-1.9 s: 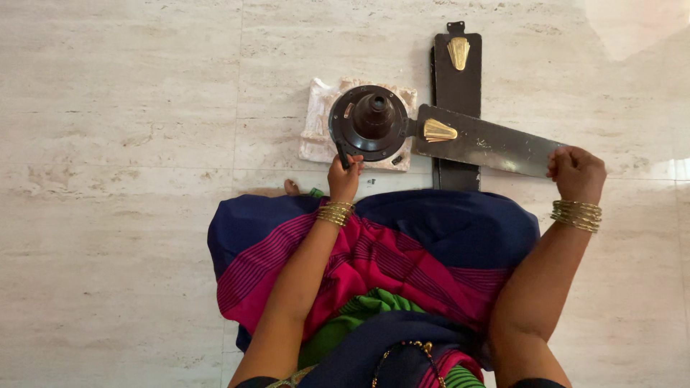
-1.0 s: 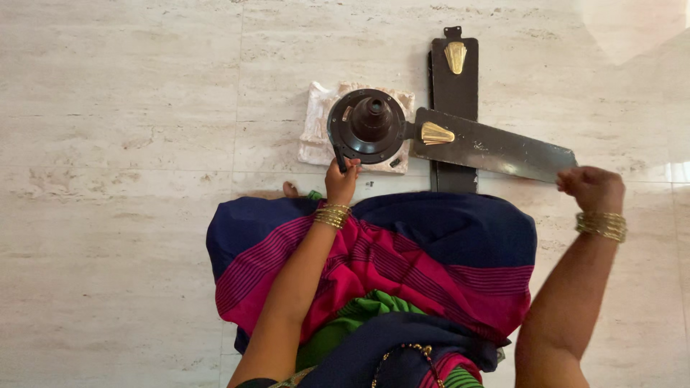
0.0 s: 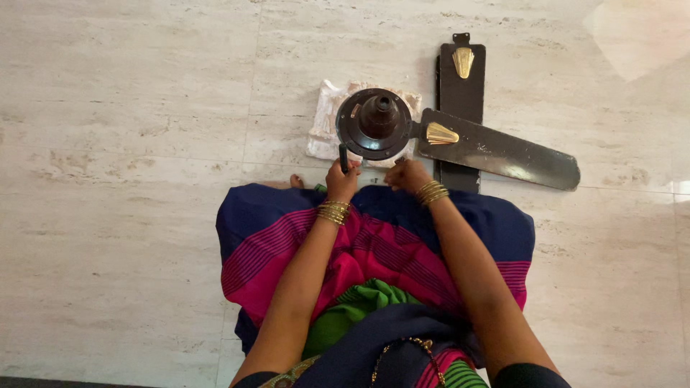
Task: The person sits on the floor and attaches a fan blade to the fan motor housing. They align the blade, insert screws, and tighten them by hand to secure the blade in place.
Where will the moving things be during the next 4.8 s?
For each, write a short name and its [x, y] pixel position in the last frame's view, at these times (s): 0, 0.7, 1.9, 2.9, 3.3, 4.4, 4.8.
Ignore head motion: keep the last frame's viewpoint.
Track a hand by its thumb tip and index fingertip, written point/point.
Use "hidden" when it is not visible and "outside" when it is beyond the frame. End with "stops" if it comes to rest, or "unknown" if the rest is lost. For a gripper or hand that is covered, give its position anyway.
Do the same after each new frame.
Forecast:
right hand: [390, 182]/[389, 180] [653, 213]/[657, 209] [404, 164]/[402, 164] [396, 160]/[397, 159] [390, 162]/[396, 164] [392, 161]/[398, 161] [394, 161]/[400, 159]

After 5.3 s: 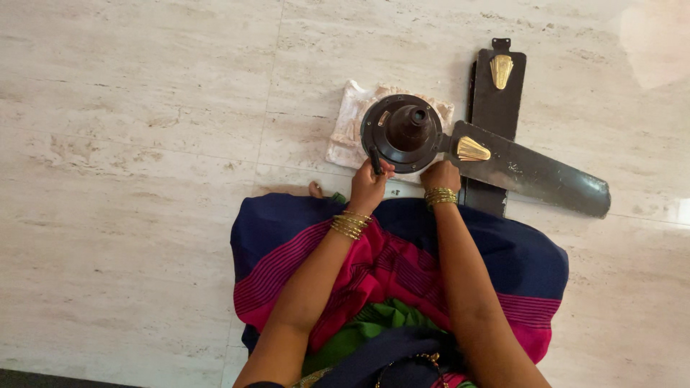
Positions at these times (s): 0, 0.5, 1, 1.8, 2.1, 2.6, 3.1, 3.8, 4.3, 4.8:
right hand: [430, 169]/[433, 172] [429, 171]/[430, 172] [419, 176]/[415, 181] [434, 172]/[429, 172] [421, 178]/[421, 182] [424, 176]/[425, 178] [410, 193]/[413, 192] [436, 174]/[431, 172] [421, 187]/[421, 181] [430, 172]/[424, 177]

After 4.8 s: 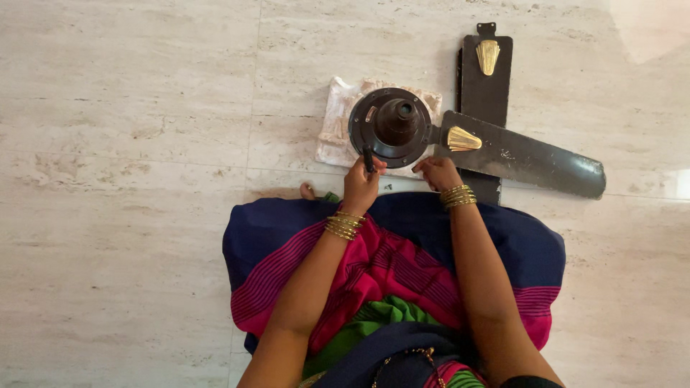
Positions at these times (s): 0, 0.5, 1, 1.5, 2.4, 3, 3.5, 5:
black-handled screwdriver: [369, 162] [371, 162] [402, 174] [432, 159] [424, 157] [447, 154] [442, 155] [437, 157]
left hand: [377, 170]/[379, 165] [378, 170]/[380, 164] [398, 185]/[402, 168] [392, 185]/[392, 172] [395, 194]/[399, 181] [396, 199]/[399, 181] [398, 199]/[401, 190] [410, 168]/[412, 164]
right hand: [423, 165]/[417, 170] [424, 170]/[418, 167] [406, 179]/[405, 159] [430, 159]/[433, 157] [419, 158]/[424, 154] [448, 150]/[452, 148] [439, 152]/[444, 150] [435, 152]/[439, 151]

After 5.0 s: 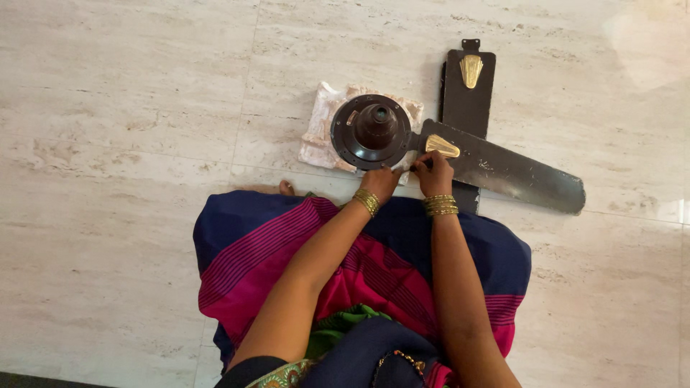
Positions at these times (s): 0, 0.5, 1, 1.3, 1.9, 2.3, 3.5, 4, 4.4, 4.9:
black-handled screwdriver: [418, 167] [420, 169] [441, 161] [442, 160] [439, 160] [417, 163] [440, 156] stops
left hand: [394, 177]/[396, 173] [395, 172]/[394, 174] [401, 169]/[398, 168] [402, 165]/[399, 166] [390, 170]/[387, 174] [363, 194]/[358, 197] [387, 188]/[385, 180] [387, 183]/[393, 174] [385, 179]/[391, 170] [399, 161]/[394, 165]
right hand: [417, 162]/[421, 161] [421, 163]/[427, 164] [439, 158]/[447, 157] [440, 156]/[447, 156] [438, 155]/[443, 154] [414, 161]/[418, 159] [439, 152]/[446, 152] [437, 152]/[444, 150] stops

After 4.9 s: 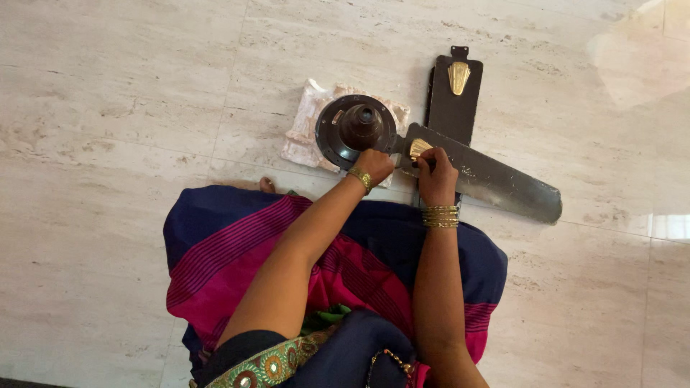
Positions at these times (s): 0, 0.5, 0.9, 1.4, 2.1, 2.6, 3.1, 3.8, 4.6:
black-handled screwdriver: [423, 164] [422, 163] [424, 163] [427, 161] [368, 217] [370, 195] [434, 164] [443, 151] [434, 155]
left hand: [384, 166]/[380, 170] [387, 171]/[384, 174] [380, 168]/[377, 172] [359, 197]/[358, 195] [373, 228]/[358, 223] [365, 230]/[344, 219] [364, 224]/[343, 205] [340, 195]/[340, 189] [388, 151]/[389, 147]
right hand: [420, 158]/[426, 157] [419, 158]/[424, 156] [421, 159]/[424, 157] [422, 159]/[429, 147] [375, 222]/[368, 219] [377, 201]/[367, 194] [424, 158]/[426, 156] [435, 144]/[436, 148] [427, 152]/[428, 150]

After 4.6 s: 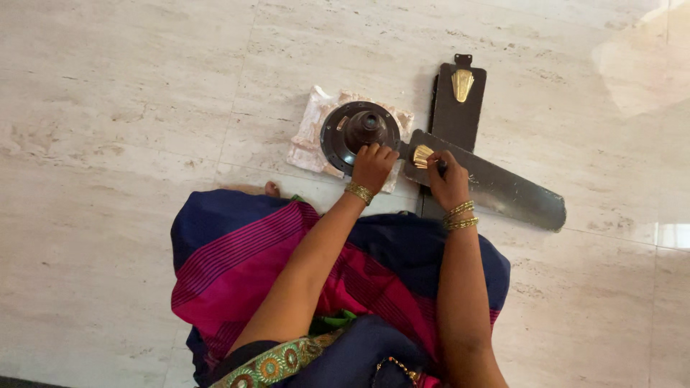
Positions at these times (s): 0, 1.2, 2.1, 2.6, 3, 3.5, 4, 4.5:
black-handled screwdriver: [438, 164] [435, 167] [441, 158] [419, 149] [415, 149] stops
left hand: [392, 159]/[393, 155] [391, 157]/[390, 158] [386, 170]/[393, 154] stops
right hand: [431, 160]/[432, 158] [430, 164]/[432, 161] [432, 148]/[432, 153] [416, 152]/[430, 136] [413, 152]/[421, 136] [406, 148]/[416, 140] [410, 152]/[413, 134] [410, 154]/[411, 137]

